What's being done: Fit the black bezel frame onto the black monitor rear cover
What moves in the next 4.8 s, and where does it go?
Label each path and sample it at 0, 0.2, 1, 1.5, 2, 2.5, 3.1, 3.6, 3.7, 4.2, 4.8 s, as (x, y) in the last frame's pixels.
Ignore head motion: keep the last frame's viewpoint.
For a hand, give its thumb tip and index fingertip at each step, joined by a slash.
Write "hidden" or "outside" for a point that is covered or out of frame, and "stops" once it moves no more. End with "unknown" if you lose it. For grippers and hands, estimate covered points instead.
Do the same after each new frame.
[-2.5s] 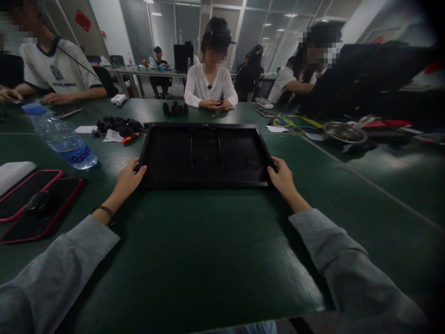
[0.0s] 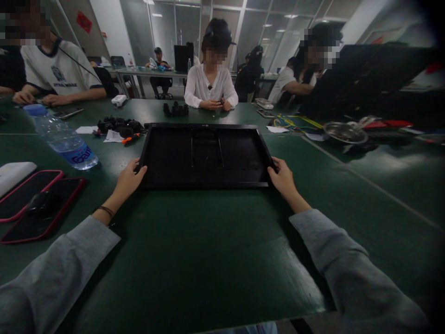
black monitor bezel frame: (206, 156) (206, 156) (206, 156) (206, 155) (206, 155) (206, 155) (206, 155) (208, 139) (207, 144) (206, 153) (206, 156)
left hand: (146, 167)/(141, 158) (145, 167)/(141, 158) (146, 167)/(141, 158) (146, 167)/(142, 158) (145, 167)/(141, 158) (145, 167)/(141, 158) (145, 166)/(143, 159) (139, 160)/(137, 151) (140, 161)/(138, 152) (144, 165)/(142, 156) (146, 166)/(143, 158)
right hand: (267, 168)/(270, 158) (267, 168)/(270, 158) (268, 168)/(270, 158) (268, 168)/(270, 158) (268, 168)/(270, 158) (268, 168)/(270, 158) (269, 166)/(269, 157) (278, 160)/(283, 148) (276, 162)/(279, 149) (271, 165)/(272, 153) (268, 166)/(269, 156)

